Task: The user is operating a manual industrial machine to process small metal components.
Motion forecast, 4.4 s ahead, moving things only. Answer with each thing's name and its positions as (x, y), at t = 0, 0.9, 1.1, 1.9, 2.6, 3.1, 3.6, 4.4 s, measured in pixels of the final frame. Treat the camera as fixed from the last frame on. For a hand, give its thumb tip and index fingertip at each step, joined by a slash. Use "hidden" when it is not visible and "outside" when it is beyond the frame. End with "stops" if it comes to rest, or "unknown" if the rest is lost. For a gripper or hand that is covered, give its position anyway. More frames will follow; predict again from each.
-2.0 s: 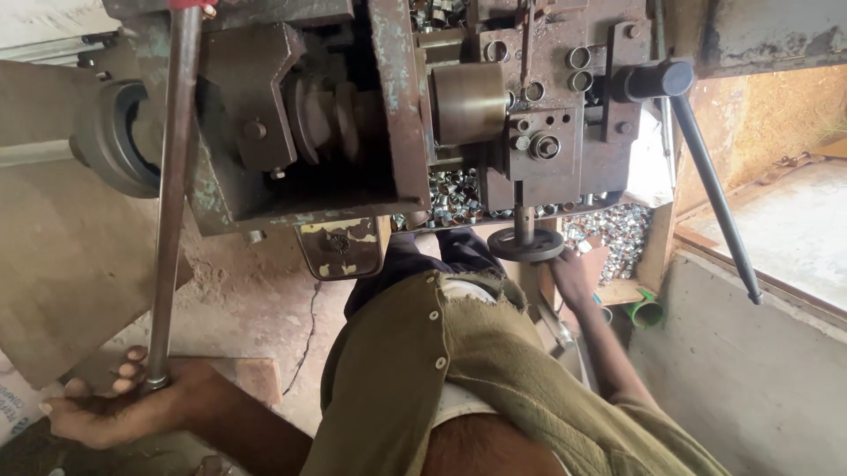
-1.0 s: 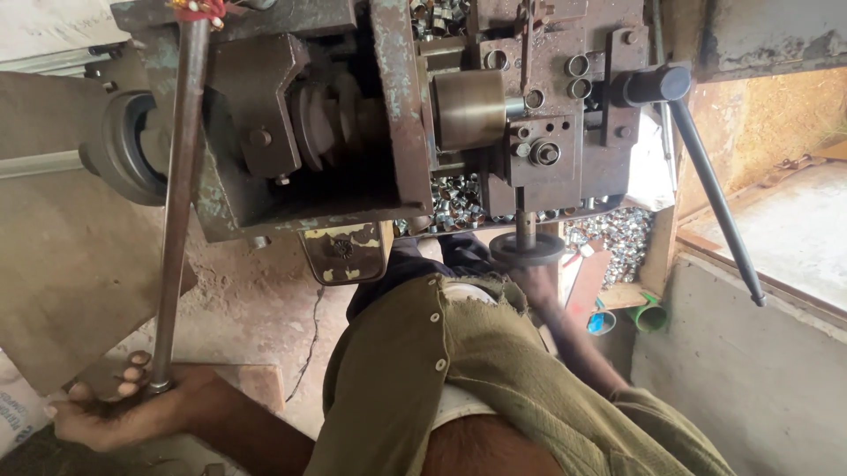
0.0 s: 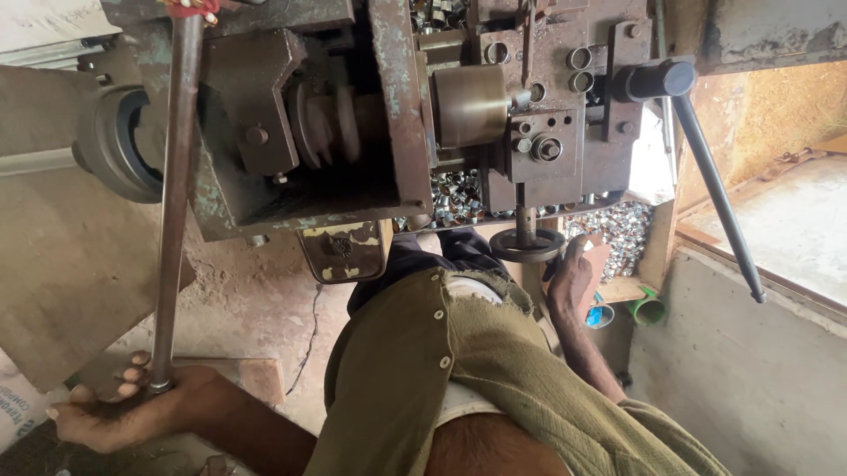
long steel lever with red thread: (173, 198) (190, 204) (177, 200) (180, 202) (179, 199) (172, 201) (180, 192) (179, 196)
left hand: (105, 405)/(77, 391) (157, 366)/(93, 407) (119, 380)/(76, 404) (102, 401)/(74, 393) (111, 392)/(70, 387) (118, 367)/(62, 396) (118, 387)/(76, 398) (115, 373)/(63, 393)
right hand: (585, 239)/(555, 272) (516, 248)/(509, 244) (509, 255)/(499, 249) (582, 245)/(543, 259) (557, 246)/(536, 265) (532, 273)/(520, 269) (496, 259)/(504, 249) (578, 244)/(541, 256)

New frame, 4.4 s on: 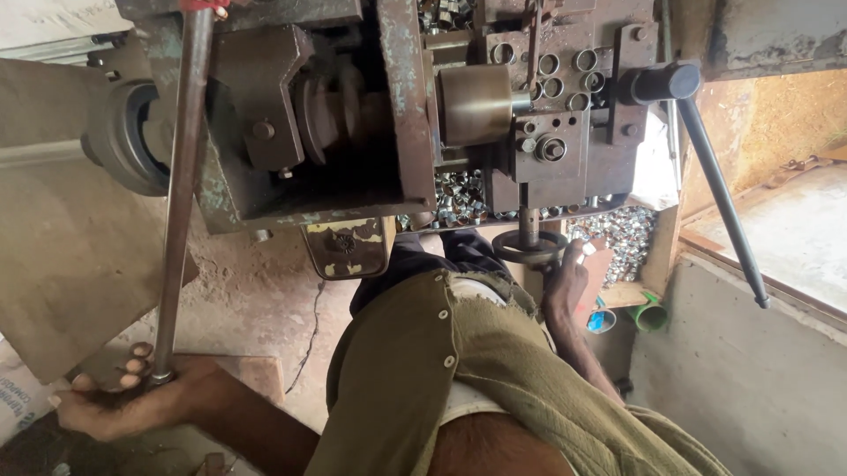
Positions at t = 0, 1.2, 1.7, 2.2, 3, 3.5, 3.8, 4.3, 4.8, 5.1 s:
left hand: (114, 369)/(62, 388) (102, 390)/(69, 385) (118, 372)/(69, 392) (126, 366)/(66, 386) (80, 415)/(92, 372) (125, 360)/(60, 391) (106, 385)/(73, 383) (114, 379)/(66, 386) (81, 408)/(89, 372) (118, 379)/(83, 383)
right hand: (580, 246)/(543, 258) (545, 264)/(532, 266) (513, 254)/(506, 244) (508, 264)/(511, 250) (589, 241)/(561, 273) (508, 248)/(506, 246) (516, 271)/(507, 266) (506, 264)/(509, 246) (542, 251)/(529, 251) (585, 243)/(555, 272)

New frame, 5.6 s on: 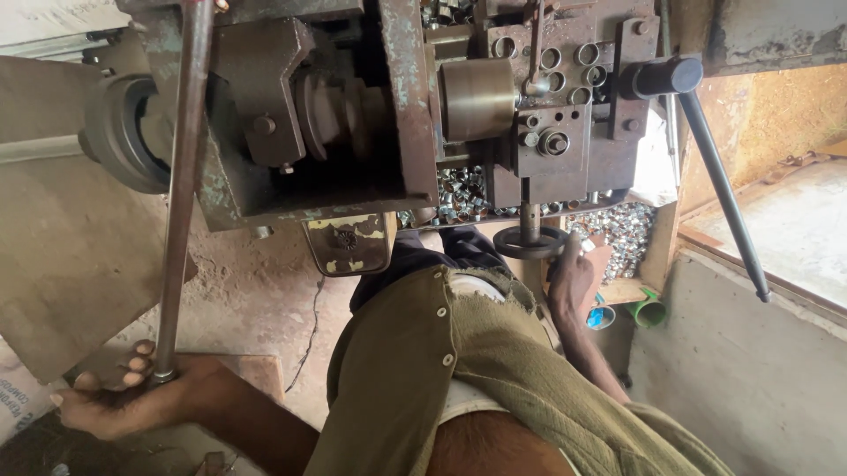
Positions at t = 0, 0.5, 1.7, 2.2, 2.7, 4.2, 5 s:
left hand: (93, 398)/(72, 376) (89, 393)/(90, 373) (114, 352)/(62, 394) (123, 361)/(64, 390) (116, 366)/(78, 381) (97, 392)/(84, 372) (94, 396)/(88, 377)
right hand: (576, 236)/(549, 267) (546, 261)/(535, 258) (567, 248)/(537, 263) (592, 238)/(561, 271) (499, 249)/(501, 249) (573, 242)/(544, 248) (564, 241)/(538, 261)

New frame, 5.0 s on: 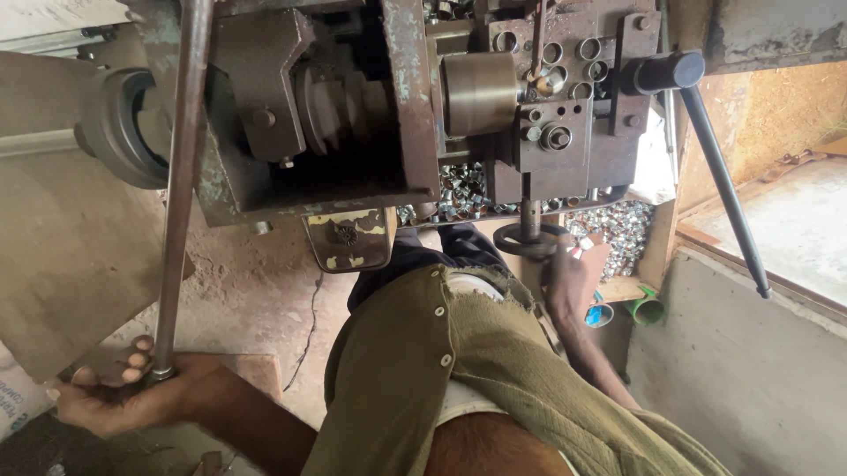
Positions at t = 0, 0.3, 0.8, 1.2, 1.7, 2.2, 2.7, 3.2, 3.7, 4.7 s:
long steel lever with red thread: (180, 180) (180, 174) (199, 176) (184, 175) (188, 180) (182, 180) (181, 173) (195, 182) (179, 182) (183, 183)
left hand: (87, 391)/(81, 372) (106, 370)/(61, 372) (154, 341)/(89, 388) (80, 404)/(70, 367) (108, 374)/(77, 371) (100, 386)/(74, 375) (76, 408)/(78, 362) (149, 345)/(85, 391) (95, 388)/(70, 372) (75, 407)/(84, 365)
right hand: (563, 239)/(536, 259) (523, 243)/(519, 248) (516, 242)/(514, 236) (550, 249)/(541, 237) (579, 237)/(549, 239) (591, 234)/(562, 268) (510, 250)/(507, 245) (518, 240)/(511, 240) (540, 247)/(530, 238) (589, 235)/(563, 269)

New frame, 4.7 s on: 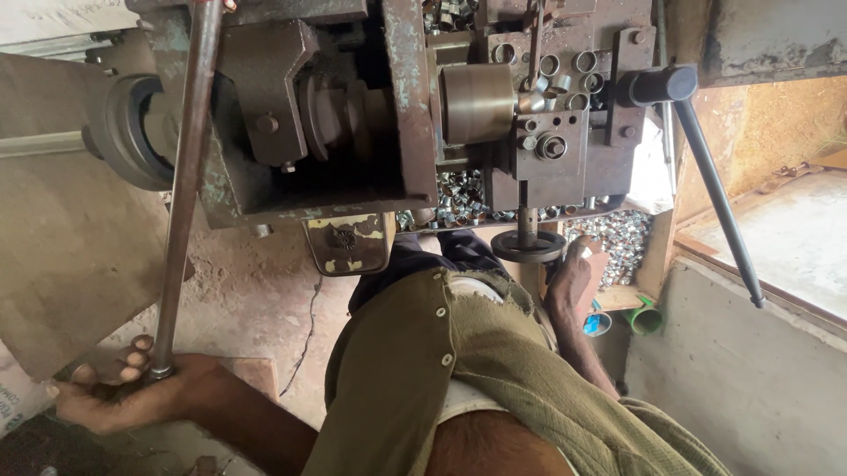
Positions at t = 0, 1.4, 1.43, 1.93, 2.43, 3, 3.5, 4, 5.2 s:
long steel lever with red thread: (184, 185) (167, 183) (168, 183) (172, 186) (172, 190) (165, 187) (196, 197) (186, 183) (199, 190)
left hand: (71, 408)/(81, 366) (81, 349)/(13, 370) (83, 348)/(15, 370) (85, 341)/(12, 366) (92, 339)/(24, 363) (80, 343)/(7, 372) (114, 358)/(59, 385) (96, 335)/(54, 353) (124, 357)/(62, 382)
right hand: (587, 241)/(561, 274) (527, 257)/(531, 236) (530, 254)/(529, 236) (514, 261)/(511, 246) (521, 255)/(518, 242) (514, 245)/(512, 235) (532, 231)/(530, 220) (527, 250)/(528, 230) (570, 245)/(549, 260)

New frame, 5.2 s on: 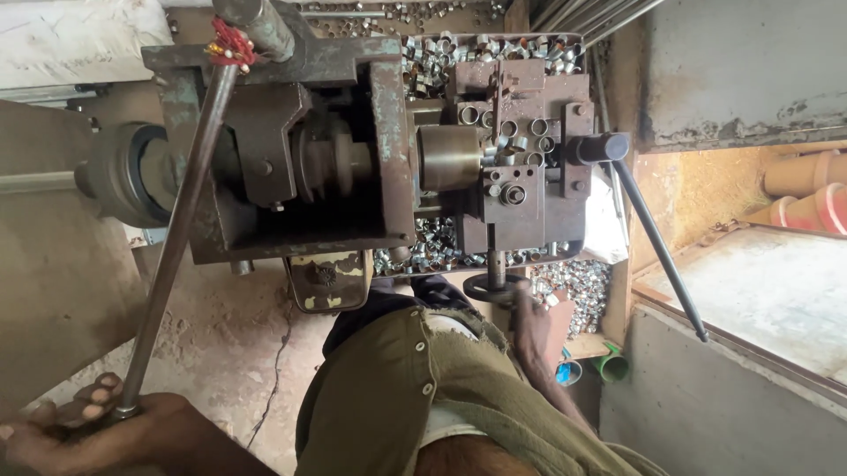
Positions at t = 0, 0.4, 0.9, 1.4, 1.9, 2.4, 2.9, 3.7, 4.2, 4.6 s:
long steel lever with red thread: (176, 235) (175, 238) (174, 237) (173, 241) (175, 235) (171, 239) (176, 238) (158, 245) stops
left hand: (81, 403)/(14, 428) (90, 409)/(31, 427) (87, 401)/(22, 426) (63, 404)/outside (71, 403)/(12, 421) (77, 401)/(8, 428) (55, 431)/(40, 419) (53, 417)/outside (32, 449)/(5, 429) (60, 411)/(4, 441)
right hand: (524, 287)/(508, 302) (514, 299)/(505, 305) (483, 293)/(469, 285) (473, 295)/(472, 285) (545, 281)/(513, 304) (530, 281)/(507, 308) (514, 309)/(503, 309) (503, 301)/(495, 296) (530, 285)/(503, 310) (535, 282)/(510, 311)

